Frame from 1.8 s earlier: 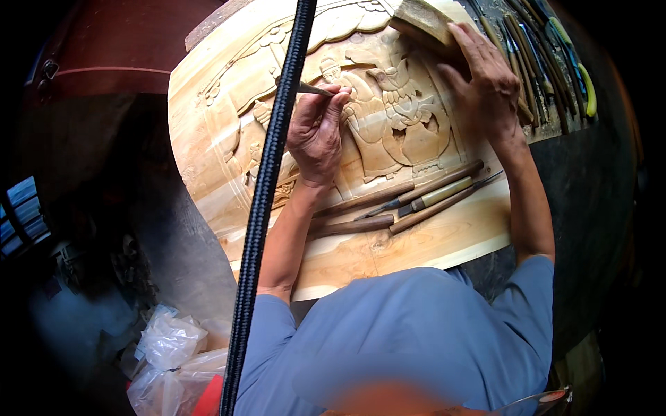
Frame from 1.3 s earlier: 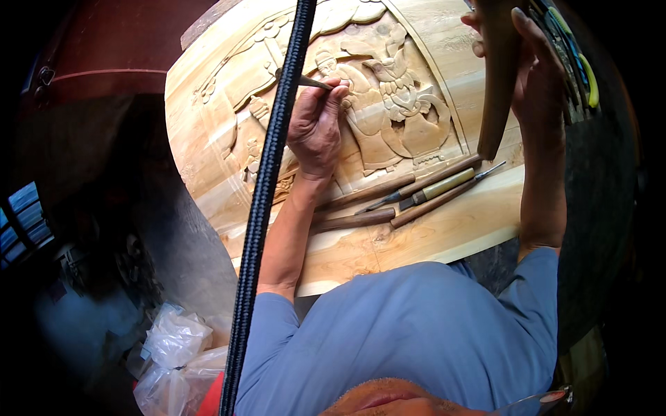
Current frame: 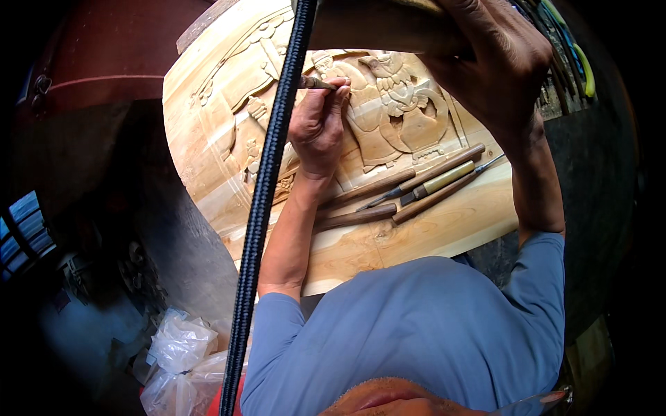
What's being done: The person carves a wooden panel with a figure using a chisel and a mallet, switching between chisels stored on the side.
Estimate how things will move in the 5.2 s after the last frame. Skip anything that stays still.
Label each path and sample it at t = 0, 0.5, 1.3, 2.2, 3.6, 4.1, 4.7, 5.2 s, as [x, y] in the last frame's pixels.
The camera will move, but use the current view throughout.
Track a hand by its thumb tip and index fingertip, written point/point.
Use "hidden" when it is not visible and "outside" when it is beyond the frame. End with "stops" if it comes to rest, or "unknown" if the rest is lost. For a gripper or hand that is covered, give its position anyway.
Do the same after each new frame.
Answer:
wooden mallet: [416, 25] [414, 25] [412, 25] [406, 36] [408, 35] [411, 33] [471, 33] [391, 52]
short chisel with stubby reddish handle: [317, 83] [318, 84] [318, 85] hidden hidden hidden [345, 68] [346, 64]
left hand: [342, 90]/[342, 80] [342, 90]/[342, 79] [343, 91]/[344, 81] [349, 86]/[347, 81] [351, 84]/[355, 81] [355, 87]/[355, 85] [358, 92]/[358, 87] [358, 95]/[358, 87]
right hand: outside [440, 0]/outside [398, 10]/outside [387, 26]/outside [413, 31]/outside [417, 32]/outside [419, 37]/outside [418, 45]/outside

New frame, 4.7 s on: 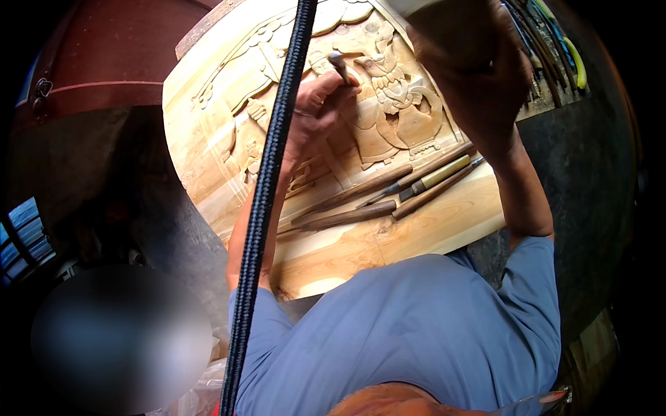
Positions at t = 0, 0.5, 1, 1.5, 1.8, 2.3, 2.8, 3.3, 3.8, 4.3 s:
wooden mallet: [458, 26] [385, 47] [423, 37] [441, 30] [423, 33] [401, 51] [403, 55] [402, 62] [398, 52] [386, 60]
short chisel with stubby reddish handle: [341, 69] [342, 64] [343, 60] [343, 67] [334, 66] [352, 87] [352, 92] [354, 90] [355, 87] hidden
left hand: [354, 92]/[354, 87] [355, 94]/[354, 87] [360, 92]/[362, 86] [356, 97]/[355, 93] [352, 96]/[356, 91] [355, 99]/[357, 97] [350, 101]/[356, 98] [354, 101]/[360, 96] [359, 106]/[363, 100] [353, 104]/[361, 100]
right hand: [410, 34]/outside [410, 41]/outside [422, 29]/outside [415, 31]/outside [404, 22]/outside [411, 45]/outside [411, 41]/[385, 1] [411, 43]/[399, 2] [419, 36]/outside [401, 49]/outside

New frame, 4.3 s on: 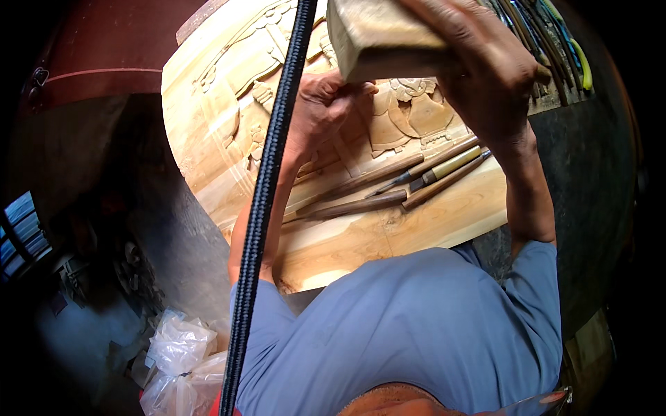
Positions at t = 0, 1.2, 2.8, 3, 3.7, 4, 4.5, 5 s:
wooden mallet: [411, 44] [423, 48] [414, 71] [429, 66] [515, 67] [492, 68] [485, 72] [483, 72]
short chisel with stubby reddish handle: hidden [366, 86] hidden hidden [283, 156] [292, 131] [312, 79] [317, 77]
left hand: [364, 92]/[373, 87] [369, 98]/[375, 94] [374, 109]/[378, 104] [363, 120]/[374, 109] [307, 159]/[306, 148] [321, 126]/[315, 115] [338, 74]/[332, 65] [342, 75]/[337, 66]
right hand: [424, 34]/outside [442, 54]/[433, 9] [406, 78]/[404, 14] [428, 63]/[424, 16] [502, 79]/[515, 52] [487, 83]/[493, 47] [486, 86]/[487, 48] [488, 87]/[487, 48]

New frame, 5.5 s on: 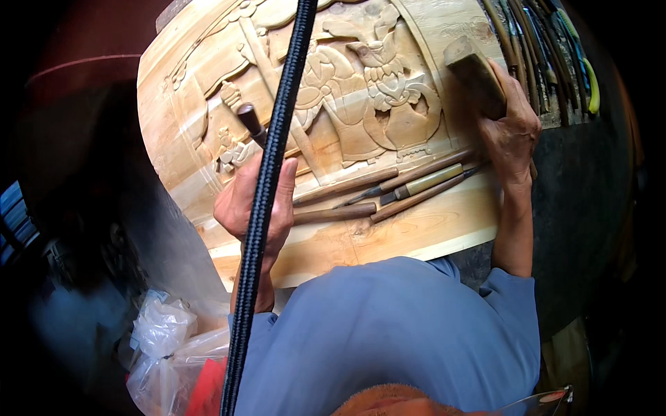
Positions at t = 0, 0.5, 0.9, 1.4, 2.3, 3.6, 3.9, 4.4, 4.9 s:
wooden mallet: [482, 85] [596, 120] [584, 116] [572, 92] [455, 48] [465, 70] stops
short chisel with stubby reddish handle: [257, 132] [343, 238] [331, 231] stops
left hand: [282, 163]/[272, 153] [328, 245]/[322, 238] [325, 238]/[319, 229] [307, 233]/[308, 219] [348, 212]/[345, 199] [351, 205]/[350, 194] stops
right hand: [483, 99]/[491, 59] [559, 104]/[585, 112] [549, 99]/[577, 104] [533, 97]/[568, 92] [444, 55]/[482, 21] [508, 72]/[518, 74] [505, 70]/[514, 73] [552, 77]/[554, 79] [553, 87]/[559, 92]

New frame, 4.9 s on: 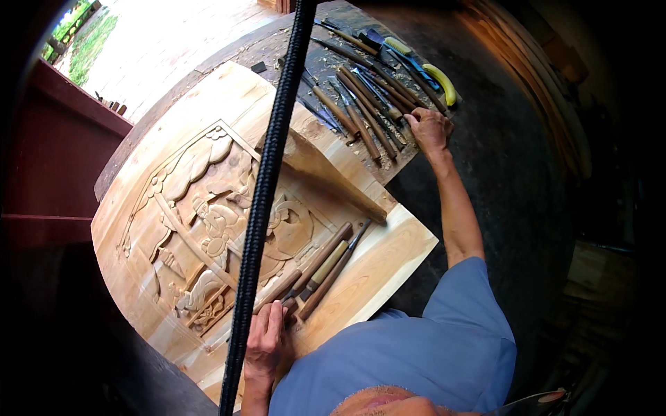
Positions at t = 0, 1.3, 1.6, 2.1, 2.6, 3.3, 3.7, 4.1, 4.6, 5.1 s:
wooden mallet: [316, 172] [316, 172] [316, 172] [306, 158] [305, 159] [306, 158] [305, 158] [359, 119] [257, 157] [312, 121]
long chisel with dark wooden handle: [393, 101] [243, 277] [173, 200] [155, 209] [163, 203] [172, 199] [179, 195] [212, 205] [213, 227] [211, 231]
left hand: [283, 311]/[278, 304] [231, 273]/[229, 261] [209, 226]/[200, 223] [224, 211]/[219, 210] [225, 210]/[221, 210] [231, 211]/[224, 210] [232, 211]/[228, 210] [242, 211]/[236, 209] [248, 212]/[237, 205] [250, 211]/[240, 203]
right hand: [408, 115]/[415, 114] [326, 249]/[305, 229] [327, 170]/[328, 139] [328, 180]/[318, 141] [327, 178]/[316, 141] [328, 180]/[318, 141] [330, 176]/[315, 140] [359, 149]/[353, 93] [297, 141]/[267, 89] [326, 119]/[323, 53]

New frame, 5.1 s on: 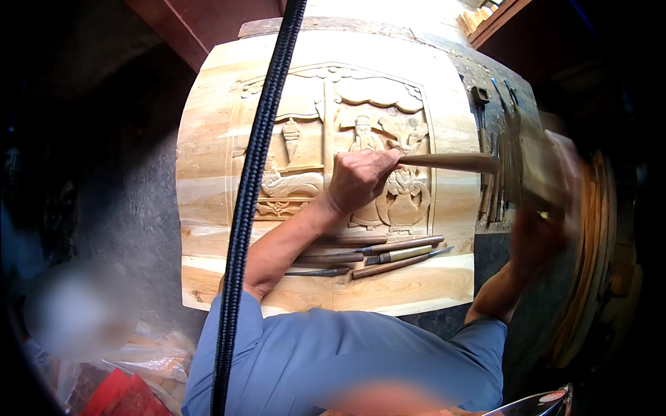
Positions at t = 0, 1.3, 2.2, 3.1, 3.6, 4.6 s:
wooden mallet: [536, 172] [518, 194] [518, 193] [573, 147] [592, 160] [540, 197]
long chisel with dark wooden handle: [439, 161] [365, 107] [378, 111] [416, 136] [422, 144] [281, 105]
left hand: [400, 166]/[399, 154] [377, 154]/[379, 149] [383, 159]/[381, 152] [391, 160]/[393, 154] [393, 162]/[392, 154] [324, 128]/[319, 117]
right hand: [533, 175]/[566, 153] [487, 198]/[522, 183] [486, 198]/[516, 181] [520, 118]/[557, 89] [536, 138]/[556, 112] [524, 197]/[544, 189]

